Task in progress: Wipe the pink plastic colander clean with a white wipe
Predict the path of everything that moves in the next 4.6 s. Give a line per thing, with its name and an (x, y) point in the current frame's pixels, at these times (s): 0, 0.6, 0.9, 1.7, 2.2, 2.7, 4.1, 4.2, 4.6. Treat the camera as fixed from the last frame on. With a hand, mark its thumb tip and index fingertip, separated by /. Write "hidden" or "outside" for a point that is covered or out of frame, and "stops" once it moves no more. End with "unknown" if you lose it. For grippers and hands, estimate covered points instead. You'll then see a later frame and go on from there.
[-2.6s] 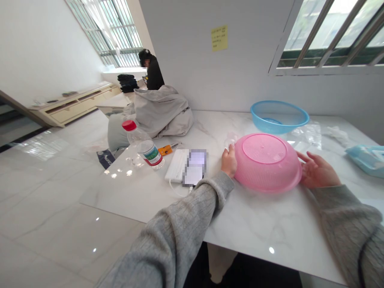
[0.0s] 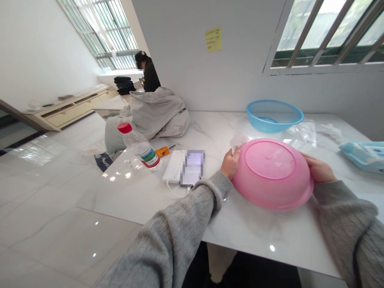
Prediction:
pink plastic colander: (272, 173) (268, 163) (266, 156) (269, 169) (271, 170) (268, 164) (268, 158) (270, 158) (271, 161)
left hand: (241, 145)/(244, 146) (238, 146)/(241, 139) (240, 145)/(238, 136) (237, 143)/(241, 144) (240, 144)/(243, 142) unknown
right hand: (293, 158)/(291, 152) (299, 150)/(285, 149) (292, 154)/(286, 147) (293, 156)/(287, 148) (295, 152)/(289, 153) (295, 154)/(288, 152) (293, 153)/(289, 149) (294, 155)/(292, 145) (296, 155)/(294, 144)

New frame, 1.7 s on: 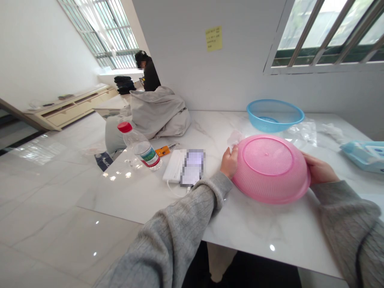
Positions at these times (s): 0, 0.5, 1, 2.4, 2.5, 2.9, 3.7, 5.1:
pink plastic colander: (271, 169) (272, 169) (269, 164) (269, 158) (271, 158) (272, 161) (267, 157) (275, 168)
right hand: (294, 156)/(288, 147) (296, 152)/(290, 152) (296, 154)/(289, 152) (294, 153)/(290, 149) (295, 155)/(293, 145) (298, 154)/(296, 144) (299, 152)/(289, 149) (296, 159)/(296, 153)

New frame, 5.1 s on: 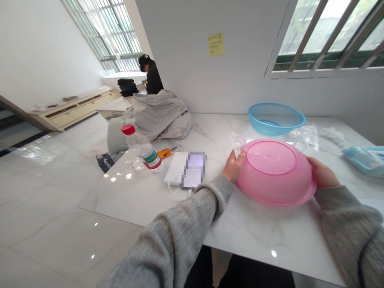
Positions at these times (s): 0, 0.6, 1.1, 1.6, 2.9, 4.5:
pink plastic colander: (276, 172) (276, 171) (265, 155) (265, 155) (274, 165) (269, 157)
left hand: (244, 149)/(246, 144) (244, 149)/(247, 144) (244, 148)/(232, 139) (241, 148)/(237, 141) (241, 151)/(245, 147) (242, 148)/(238, 139)
right hand: (297, 163)/(296, 157) (305, 154)/(296, 155) (297, 156)/(290, 155) (294, 158)/(288, 154) (300, 158)/(300, 155) (303, 154)/(292, 155)

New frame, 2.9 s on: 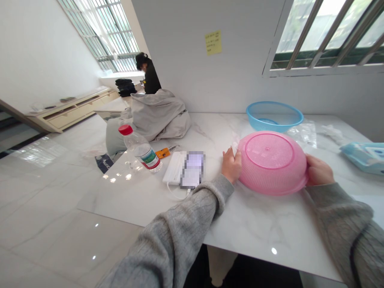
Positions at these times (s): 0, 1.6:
pink plastic colander: (272, 163) (266, 155)
left hand: (238, 149)/(243, 145) (240, 147)/(236, 138)
right hand: (297, 156)/(297, 153) (300, 152)/(289, 153)

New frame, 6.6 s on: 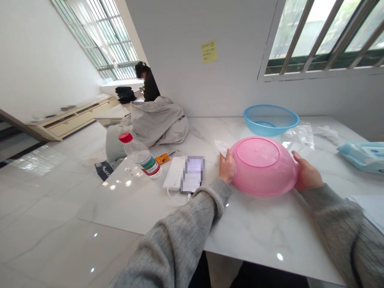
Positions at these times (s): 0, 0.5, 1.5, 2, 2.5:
pink plastic colander: (262, 161) (259, 154) (260, 158) (264, 167) (271, 179)
white wipe: hidden hidden (219, 148) (224, 149) (229, 151)

